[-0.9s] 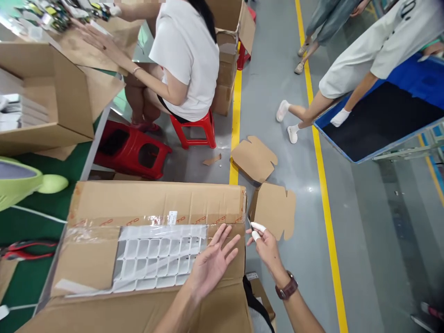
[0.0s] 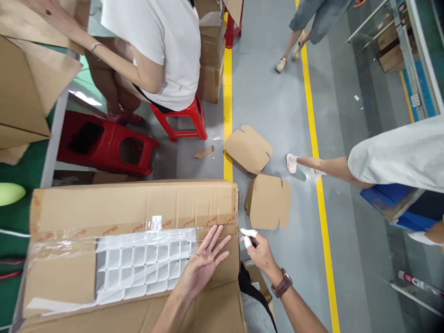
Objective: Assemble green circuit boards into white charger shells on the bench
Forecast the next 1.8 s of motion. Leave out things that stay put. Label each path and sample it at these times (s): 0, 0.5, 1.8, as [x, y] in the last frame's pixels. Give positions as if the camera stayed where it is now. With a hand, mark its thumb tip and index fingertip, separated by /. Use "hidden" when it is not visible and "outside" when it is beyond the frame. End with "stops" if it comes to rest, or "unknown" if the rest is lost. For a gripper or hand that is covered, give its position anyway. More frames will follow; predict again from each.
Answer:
small black pointed tweezers: [250, 240] [247, 212] [249, 238]
left hand: [211, 253]/[216, 226] [214, 256]/[216, 226] [221, 247]/[222, 231]
right hand: [246, 238]/[240, 232] [237, 214]/[238, 203] [242, 234]/[234, 230]

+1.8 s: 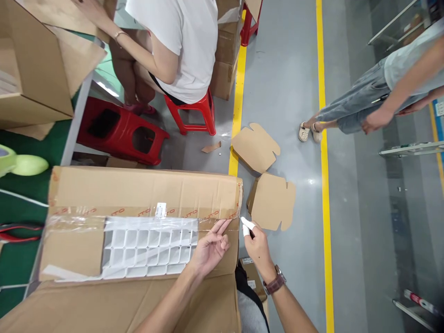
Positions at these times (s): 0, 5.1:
large taped cardboard box of charger shells: [141, 246] [83, 279]
small black pointed tweezers: [250, 231] [135, 232]
left hand: [222, 237]/[224, 221] [154, 244]/[160, 236]
right hand: [244, 227]/[236, 222] [118, 229]/[137, 226]

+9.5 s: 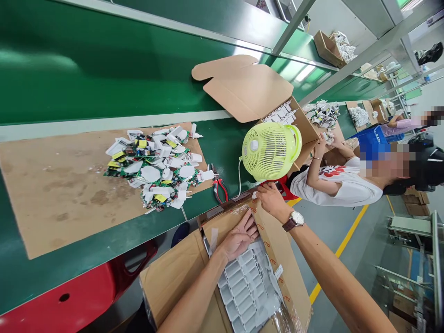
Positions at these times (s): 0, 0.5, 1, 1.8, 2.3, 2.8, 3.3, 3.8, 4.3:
large taped cardboard box of charger shells: [232, 276] [232, 278] [230, 278] [229, 275] [228, 277] [250, 269] [252, 281] [250, 279] [262, 266]
small black pointed tweezers: hidden hidden hidden hidden hidden [312, 288] outside outside outside
left hand: [253, 241]/[252, 207] [252, 239]/[248, 207] [250, 242]/[247, 207] [249, 241]/[248, 208] [258, 238]/[260, 230] [303, 243]/[312, 232] [291, 236]/[284, 233] [257, 295]/[258, 276] [273, 307]/[270, 307]
right hand: [262, 198]/[256, 200] [260, 199]/[252, 201] [250, 201]/[250, 204] [258, 199]/[256, 202] [262, 203]/[257, 200] [306, 286]/[304, 271] [299, 332]/[292, 314] outside outside/[273, 319]

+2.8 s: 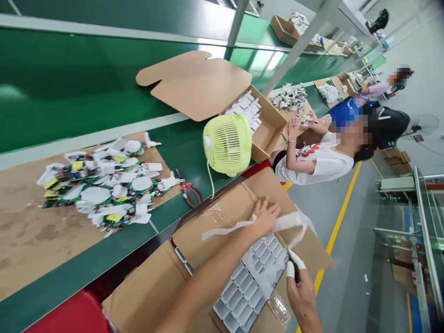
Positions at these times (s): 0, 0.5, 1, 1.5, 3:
large taped cardboard box of charger shells: [232, 264] [239, 274] [240, 272] [249, 257] [240, 272]
small black pointed tweezers: [294, 265] [295, 311] [284, 314] [274, 316] hidden
thin white foam packing sheet: [265, 273] [265, 273] [265, 273] [255, 261] [229, 222]
left hand: [281, 225]/[288, 213] [274, 221]/[268, 220] [240, 287]/[240, 268] [266, 293]/[264, 293] [215, 316]/[207, 312]
right hand: [288, 265]/[287, 251] [293, 309]/[286, 293] outside/[257, 328] [275, 320]/[269, 304] outside

